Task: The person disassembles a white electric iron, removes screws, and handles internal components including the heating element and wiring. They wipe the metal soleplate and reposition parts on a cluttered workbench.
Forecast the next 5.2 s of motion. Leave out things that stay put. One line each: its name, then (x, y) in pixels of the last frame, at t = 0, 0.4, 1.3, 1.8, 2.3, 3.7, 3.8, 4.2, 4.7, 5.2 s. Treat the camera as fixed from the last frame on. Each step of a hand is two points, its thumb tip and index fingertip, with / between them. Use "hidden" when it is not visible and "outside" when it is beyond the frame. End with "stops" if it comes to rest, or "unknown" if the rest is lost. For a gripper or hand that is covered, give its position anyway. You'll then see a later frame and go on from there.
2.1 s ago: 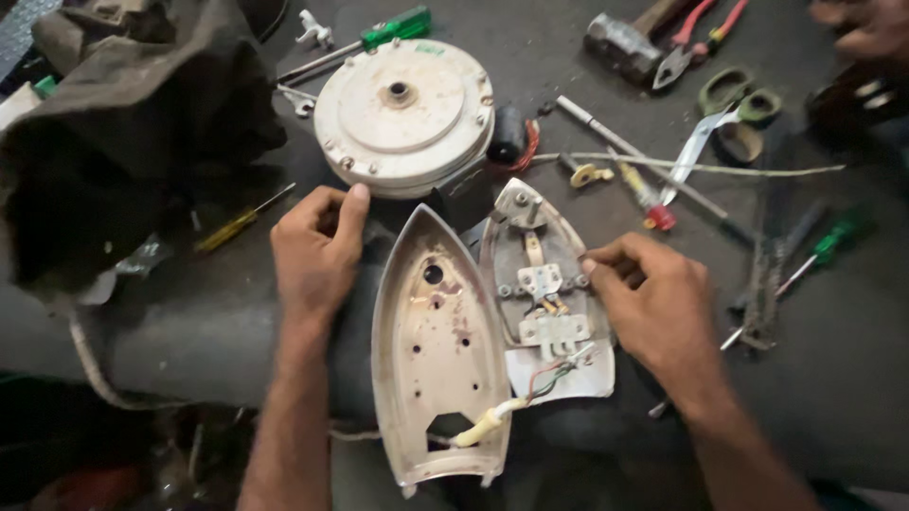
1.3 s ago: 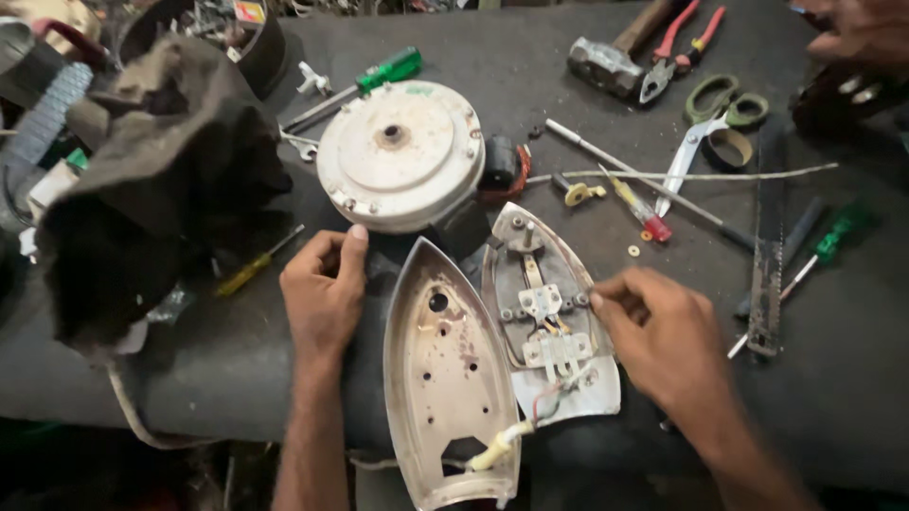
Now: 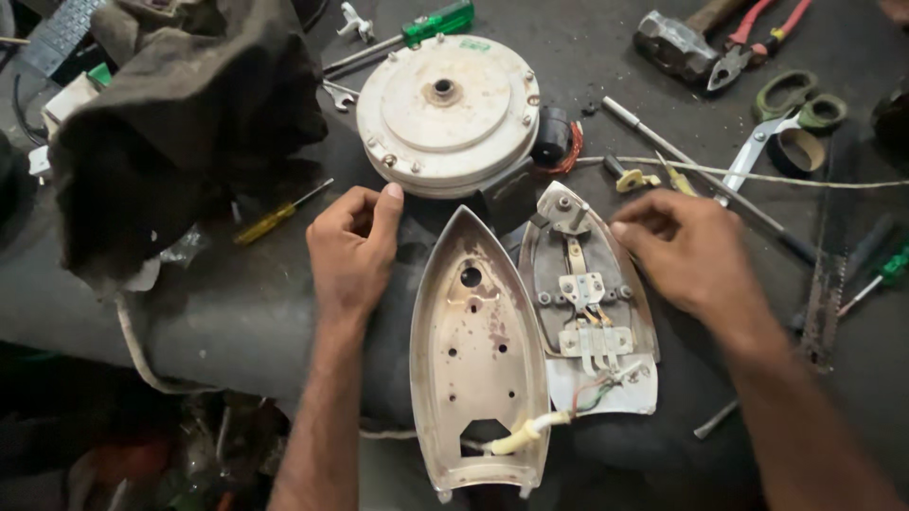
small brown piece of sandpaper: (619, 221) (685, 189) (688, 140) (679, 301) (659, 305) (629, 244) (621, 234) (622, 231) (632, 276) (634, 284)
left hand: (393, 180)/(390, 209) (385, 179)/(386, 208) (392, 183)/(393, 209) (386, 186)/(385, 215) (377, 185)/(380, 211) (374, 189)/(382, 215) (385, 191)/(388, 218) stops
right hand: (611, 220)/(612, 204) (677, 202)/(691, 177) (688, 146)/(700, 115) (666, 284)/(667, 260) (662, 304)/(676, 262) (622, 245)/(628, 228) (618, 238)/(620, 226) (624, 245)/(626, 231) (627, 276)/(633, 264) (642, 297)/(648, 285)

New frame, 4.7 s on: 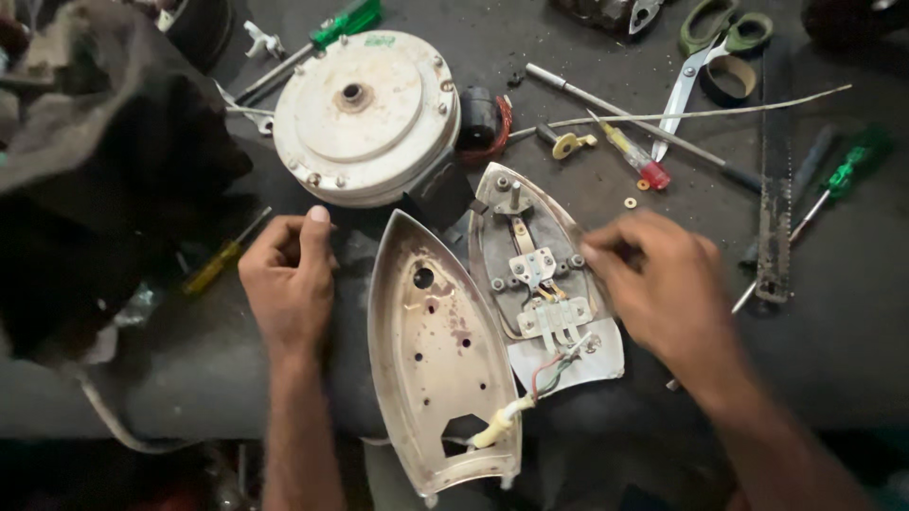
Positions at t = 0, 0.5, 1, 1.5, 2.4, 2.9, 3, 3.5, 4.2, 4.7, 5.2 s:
small brown piece of sandpaper: (585, 243) (589, 250) (599, 263) (597, 266) (665, 63) (663, 128) (586, 196) (579, 233) (591, 254) (563, 263) (596, 262)
left hand: (318, 211)/(330, 234) (310, 209)/(321, 232) (308, 215)/(319, 236) (301, 218)/(313, 243) (300, 207)/(316, 233) (304, 215)/(315, 236) (306, 214)/(317, 237) (314, 219)/(327, 244) (309, 217)/(321, 239) (303, 222)/(314, 245) (319, 216)/(330, 240)
right hand: (579, 244)/(585, 229) (599, 263)/(604, 248) (597, 274)/(602, 258) (605, 277)/(607, 261) (666, 44)/(664, 32) (654, 95)/(655, 102) (610, 210)/(602, 199) (584, 234)/(587, 220) (581, 249)/(591, 229) (578, 265)/(585, 250) (590, 254)/(593, 235)

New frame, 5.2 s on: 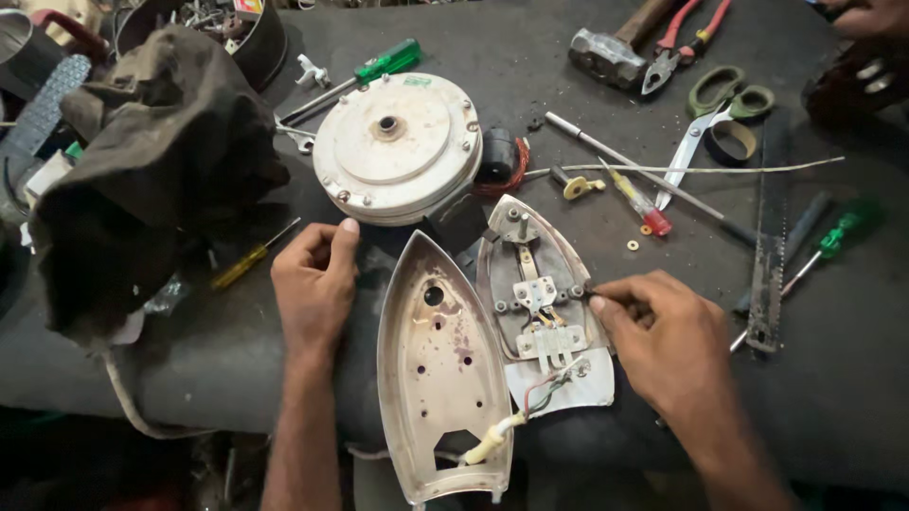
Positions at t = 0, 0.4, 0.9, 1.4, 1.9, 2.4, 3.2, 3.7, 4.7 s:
small brown piece of sandpaper: (592, 295) (591, 270) (594, 296) (589, 271) (573, 243) (543, 201) (574, 182) (599, 161) (606, 168)
left hand: (347, 214)/(351, 238) (345, 214)/(350, 238) (343, 213)/(348, 234) (345, 214)/(349, 238) (334, 208)/(340, 230) (333, 208)/(337, 229) (322, 208)/(325, 211) (333, 205)/(332, 210) (394, 382)/(372, 358)
right hand: (588, 288)/(592, 271) (595, 287)/(599, 270) (591, 291)/(597, 274) (596, 292)/(600, 280) (577, 252)/(577, 233) (546, 217)/(549, 202) (580, 189)/(576, 173) (605, 177)/(614, 144) (614, 184)/(622, 149)

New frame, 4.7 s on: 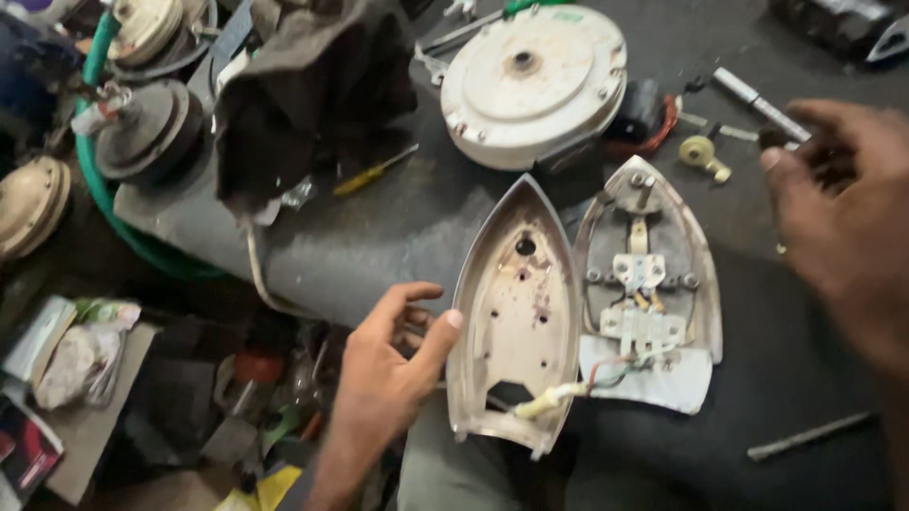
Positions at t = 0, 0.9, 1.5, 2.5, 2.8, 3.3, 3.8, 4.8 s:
metal iron cover shell: (516, 315) (497, 314) (504, 312) (508, 306) (508, 306) (507, 310) (492, 303) (495, 296)
small brown piece of sandpaper: (773, 142) (789, 133) (752, 151) (558, 249) (495, 252) (515, 276) (493, 260) hidden
left hand: (454, 316)/(441, 290) (444, 339)/(424, 314) (464, 326)/(443, 295) (451, 288)/(446, 219) (447, 291)/(449, 224) (446, 292)/(444, 228) stops
right hand: (777, 164)/(804, 121) (791, 148)/(798, 130) (755, 160)/(762, 151) (575, 276)/(567, 245) (501, 284)/(507, 284) (553, 329)/(507, 267) (522, 363)/(498, 283) (482, 342)/(481, 288)

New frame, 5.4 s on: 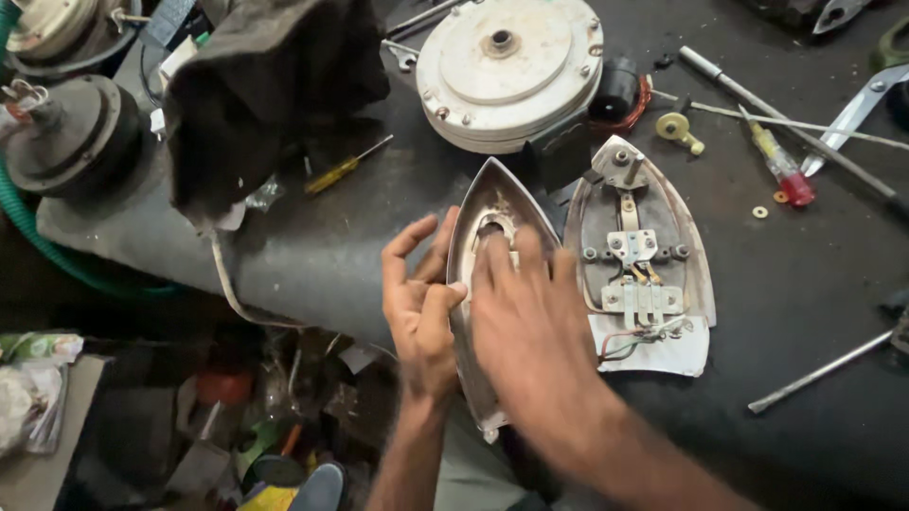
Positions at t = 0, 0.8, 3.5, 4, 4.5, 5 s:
metal iron cover shell: (493, 291) (502, 298) (512, 285) (512, 291) (509, 276) (514, 301)
small brown piece of sandpaper: hidden hidden (715, 123) (710, 128) (705, 119) (696, 104)
left hand: (455, 295)/(432, 229) (452, 296)/(421, 239) (455, 291)/(428, 239) (454, 301)/(425, 244) (455, 299)/(421, 247) (457, 304)/(427, 238)
right hand: (493, 324)/(494, 275) (513, 328)/(513, 272) (699, 164)/(714, 134) (696, 158)/(707, 132) unknown

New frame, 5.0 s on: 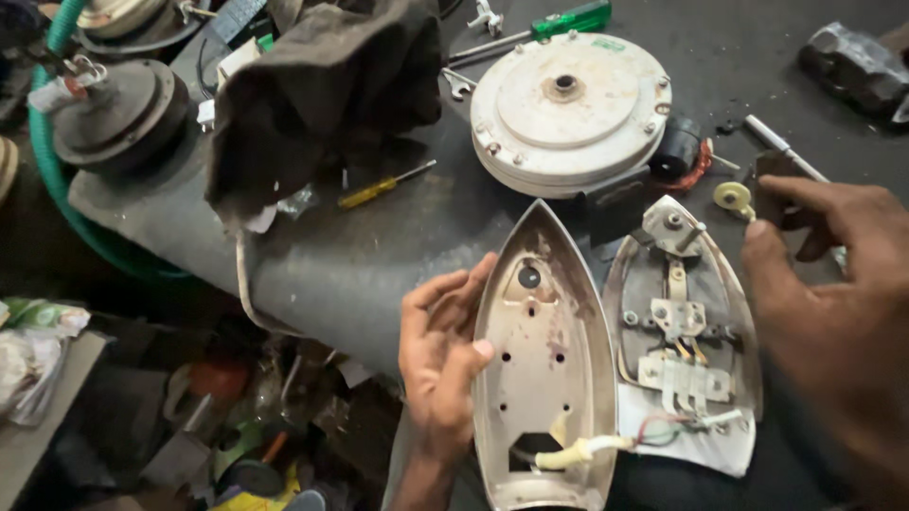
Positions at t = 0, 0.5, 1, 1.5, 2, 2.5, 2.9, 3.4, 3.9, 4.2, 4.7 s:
metal iron cover shell: (543, 358) (546, 370) (549, 372) (542, 381) (558, 376) (481, 297) (506, 306) (476, 282) (480, 287) (520, 297) (541, 369)
small brown piece of sandpaper: (774, 187) (761, 203) (733, 214) (554, 293) (557, 286) hidden hidden hidden hidden hidden (545, 305)
left hand: (482, 350)/(460, 274) (485, 359)/(465, 281) (486, 360)/(464, 276) (483, 363)/(463, 282) (494, 357)/(474, 278) (440, 323)/(441, 268) (460, 334)/(434, 272) (432, 301)/(429, 250) (432, 306)/(440, 255) (466, 336)/(441, 270) (484, 357)/(461, 273)
right hand: (756, 222)/(775, 184) (762, 230)/(801, 181) (732, 239)/(743, 192) (573, 322)/(568, 317) (567, 337)/(551, 321) (512, 361)/(512, 341) (508, 356)/(517, 329) (508, 340)/(525, 320) (499, 344)/(520, 328) (520, 362)/(531, 340) (568, 345)/(552, 316)

